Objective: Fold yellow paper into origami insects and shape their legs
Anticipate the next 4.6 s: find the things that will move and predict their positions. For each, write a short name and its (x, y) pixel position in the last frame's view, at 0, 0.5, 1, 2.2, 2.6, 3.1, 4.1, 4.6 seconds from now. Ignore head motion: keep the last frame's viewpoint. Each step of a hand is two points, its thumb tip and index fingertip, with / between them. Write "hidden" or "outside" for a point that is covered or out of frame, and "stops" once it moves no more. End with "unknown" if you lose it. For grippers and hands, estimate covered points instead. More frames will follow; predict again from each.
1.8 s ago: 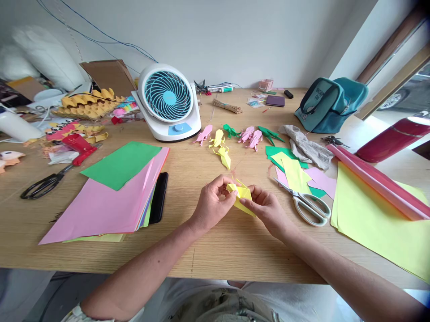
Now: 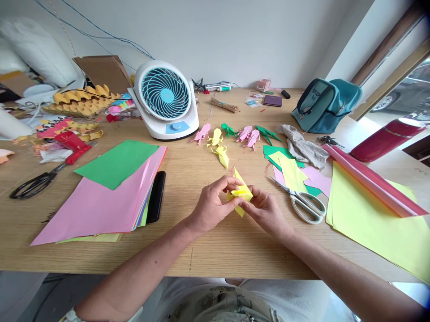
partly folded yellow origami paper: (241, 191) (240, 193) (240, 195) (238, 192) (239, 191) (238, 190) (239, 197) (237, 203)
left hand: (242, 198)/(242, 188) (242, 197)/(236, 197) (243, 196)/(234, 198) (244, 198)/(235, 201) (244, 199)/(239, 202) (244, 199)/(241, 202) (242, 199)/(240, 197) (238, 187)/(231, 203)
right hand: (238, 201)/(240, 202) (237, 204)/(244, 203) (236, 205)/(238, 205) (236, 208)/(238, 207) (237, 206)/(238, 207) (237, 206)/(236, 205) (233, 206)/(242, 208) (231, 212)/(240, 212)

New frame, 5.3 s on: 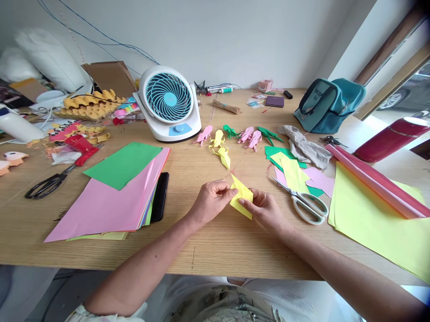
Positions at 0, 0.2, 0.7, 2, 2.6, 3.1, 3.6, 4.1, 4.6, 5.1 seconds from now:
partly folded yellow origami paper: (242, 196) (242, 196) (246, 190) (240, 188) (251, 176) (258, 169) stops
yellow origami insect with thin legs: (224, 157) (224, 157) (224, 157) (224, 157) (224, 157) (224, 157) (219, 156) (227, 181) (231, 184) (234, 186)
left hand: (238, 190)/(227, 202) (237, 187)/(226, 202) (236, 185)/(233, 191) (233, 188)/(234, 190) (229, 185)/(230, 183) (224, 180)/(225, 180) (219, 176)/(218, 174) (225, 179)/(219, 179) (231, 184)/(227, 181) (231, 183)/(229, 185)
right hand: (237, 205)/(242, 204) (238, 205)/(240, 204) (243, 196)/(245, 198) (237, 201)/(240, 202) (257, 182)/(259, 165) (231, 172)/(232, 161) (217, 161)/(224, 161) (226, 189)/(233, 196) (236, 185)/(237, 183) (232, 190)/(233, 186)

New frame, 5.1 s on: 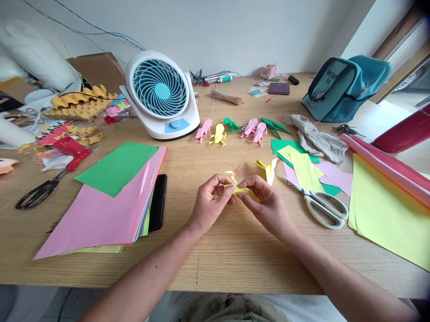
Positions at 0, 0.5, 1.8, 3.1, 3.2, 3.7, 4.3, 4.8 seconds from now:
yellow origami insect with thin legs: (240, 191) (241, 190) (236, 192) (239, 197) (240, 199) (237, 200) (235, 195) (238, 195)
left hand: (236, 187)/(234, 189) (235, 186)/(232, 188) (235, 185)/(230, 185) (242, 196)/(240, 194) (240, 197)/(238, 198) (233, 198)/(235, 200) (232, 194)/(234, 190) (237, 196)/(237, 191)
right hand: (238, 194)/(239, 190) (242, 194)/(244, 188) (239, 193)/(241, 190) (248, 194)/(240, 196) (247, 194)/(242, 197) (244, 198)/(243, 199) (243, 192)/(245, 192) (245, 191)/(246, 188)

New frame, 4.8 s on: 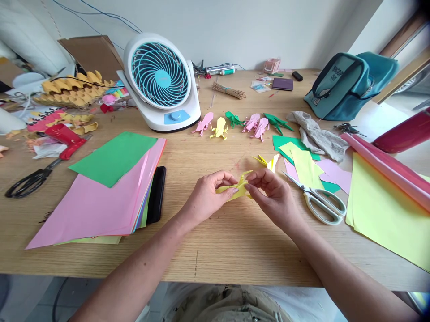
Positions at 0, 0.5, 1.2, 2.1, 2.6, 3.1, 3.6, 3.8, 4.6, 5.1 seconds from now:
yellow origami insect with thin legs: (239, 189) (236, 192) (241, 187) (252, 191) stops
left hand: (238, 190)/(238, 185) (235, 193)/(238, 186) (244, 186)/(230, 189) (232, 189)/(247, 187) (234, 192)/(247, 191) (234, 194)/(246, 190) (235, 194)/(245, 192) (234, 195)/(245, 192) (236, 189)/(239, 191) (240, 194)/(243, 197)
right hand: (246, 186)/(247, 182) (244, 192)/(242, 189) (240, 187)/(244, 188) (248, 193)/(247, 191) (248, 194)/(248, 192) (249, 195)/(244, 191) (249, 194)/(245, 192) (248, 194)/(244, 191) (249, 197)/(246, 188) (247, 195)/(251, 195)

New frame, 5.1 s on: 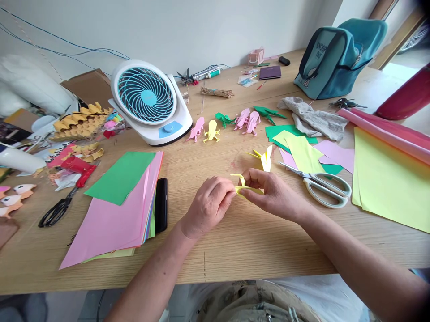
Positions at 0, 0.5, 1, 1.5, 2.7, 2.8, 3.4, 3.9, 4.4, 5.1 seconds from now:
yellow origami insect with thin legs: (243, 188) (241, 189) (241, 187) (242, 186) (239, 186) (239, 185) (234, 181) (233, 184) (237, 183) (238, 183)
left hand: (232, 193)/(236, 195) (227, 190)/(230, 194) (229, 188)/(231, 188) (233, 190)/(233, 188) (227, 186)/(224, 186) (226, 186)/(224, 185) (226, 185)/(223, 184) (227, 187)/(225, 186) stops

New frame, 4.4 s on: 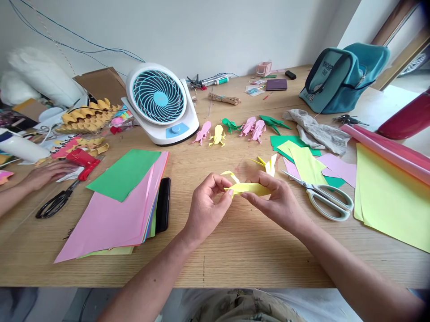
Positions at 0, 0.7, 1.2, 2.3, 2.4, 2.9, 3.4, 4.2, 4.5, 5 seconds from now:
left hand: (233, 190)/(230, 189) (236, 192)/(233, 191) (233, 194)/(233, 190) (233, 195)/(238, 183) (233, 195)/(239, 183) (232, 198)/(239, 181) (232, 198)/(238, 181) (229, 193)/(231, 179) (227, 191)/(230, 177) (221, 187)/(227, 180)

